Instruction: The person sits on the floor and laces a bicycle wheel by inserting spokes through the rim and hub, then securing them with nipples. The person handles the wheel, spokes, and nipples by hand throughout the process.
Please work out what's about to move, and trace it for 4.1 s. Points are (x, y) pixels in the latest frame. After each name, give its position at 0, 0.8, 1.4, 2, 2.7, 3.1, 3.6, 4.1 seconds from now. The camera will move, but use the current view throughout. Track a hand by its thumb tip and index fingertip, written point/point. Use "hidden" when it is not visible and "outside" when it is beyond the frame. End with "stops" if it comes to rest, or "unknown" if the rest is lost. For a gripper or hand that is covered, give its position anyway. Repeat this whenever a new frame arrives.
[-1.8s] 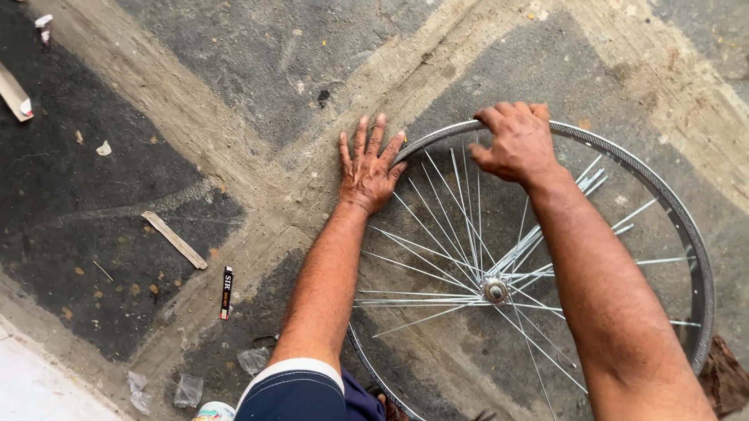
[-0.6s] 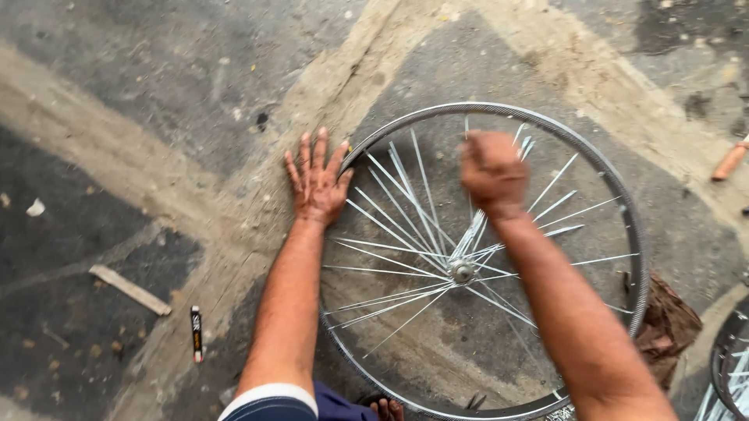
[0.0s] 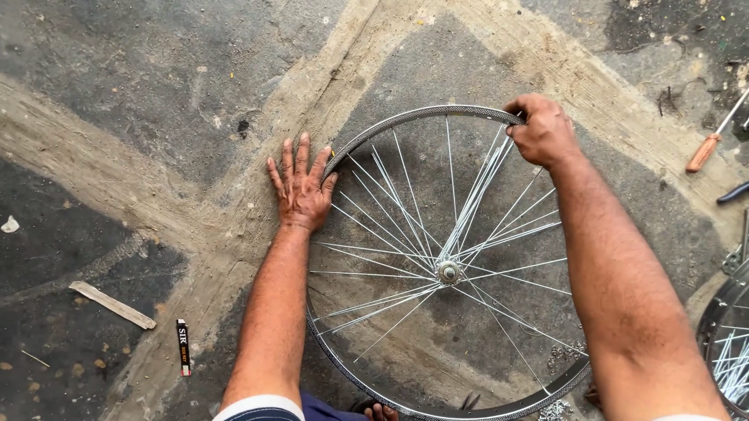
silver spoked bicycle wheel: (451, 270) (455, 267) (452, 272) (454, 262) (450, 262) (446, 261) (446, 254) (429, 252)
left hand: (335, 175)/(327, 148) (340, 174)/(332, 148) (341, 172)/(335, 145) (343, 167)/(336, 140) (342, 164)/(335, 136) (341, 162)/(333, 135) (339, 160)/(332, 134) (331, 157)/(324, 126)
right hand: (508, 132)/(503, 120) (568, 147)/(563, 136) (550, 162)/(569, 151) (607, 206)/(613, 178) (595, 201)/(604, 188) (584, 196)/(603, 191) (636, 234)/(627, 226) (596, 262)/(602, 247)

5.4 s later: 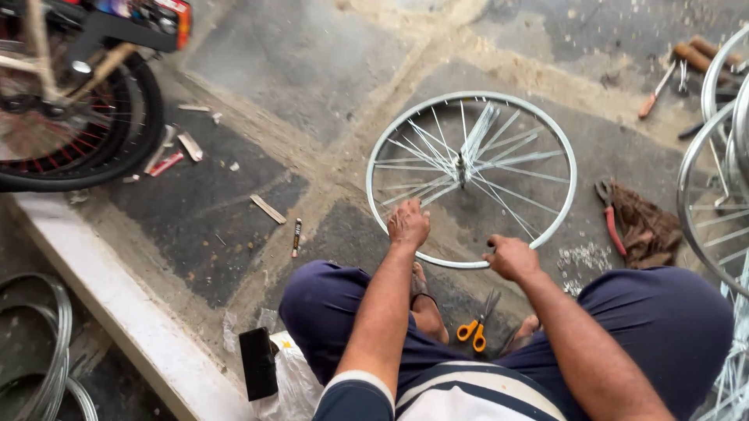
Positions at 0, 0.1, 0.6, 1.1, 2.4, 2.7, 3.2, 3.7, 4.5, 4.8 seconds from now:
silver spoked bicycle wheel: (467, 173) (457, 174) (449, 185) (445, 170) (442, 181) (440, 184) (449, 193) (446, 203) (439, 206) (442, 209)
thin steel spoke: hidden hidden hidden hidden (431, 213) (452, 223) (455, 241) stops
left hand: (426, 211)/(416, 201) (418, 217)/(408, 203) (406, 220)/(405, 222) (486, 238)/(482, 248) (435, 223)/(438, 228) (470, 247)/(474, 258) (475, 276)/(466, 284) (492, 273)/(486, 275) (493, 267)/(489, 269) (495, 268)/(492, 271)
right hand: (484, 256)/(491, 241) (486, 264)/(494, 255) (482, 281)/(493, 274) (487, 253)/(481, 258) (495, 255)/(494, 259) (488, 257)/(493, 258) (496, 272)/(497, 267) (571, 273)/(576, 269) (567, 272)/(570, 270) (549, 291)/(551, 287)

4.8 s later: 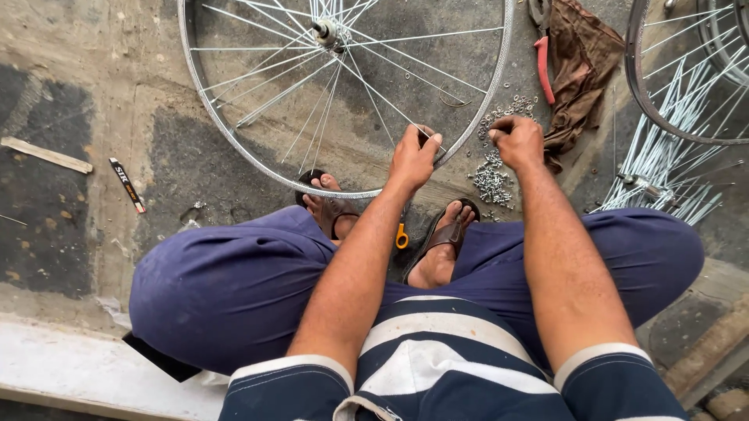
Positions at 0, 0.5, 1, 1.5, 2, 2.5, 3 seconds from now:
silver spoked bicycle wheel: (336, 39) (330, 42) (335, 40) (338, 50) (344, 49) (345, 50) (352, 53)
thin steel spoke: (378, 95) (377, 97) (368, 97) (382, 103) (386, 99) (390, 102) (395, 103)
small metal spoke nipple: hidden hidden hidden (478, 139) (461, 150) (453, 151) hidden
left hand: (437, 137)/(429, 135) (435, 137)/(428, 132) (422, 139)/(372, 107) (451, 145)/(452, 135) (449, 144)/(451, 136) (451, 147)/(454, 140) (445, 138)/(425, 125)
right hand: (491, 135)/(493, 127) (492, 160)/(494, 155) (500, 155)/(500, 163) (489, 135)/(487, 134) (467, 139)/(466, 137) (457, 145)/(458, 139) (482, 170)/(481, 160)

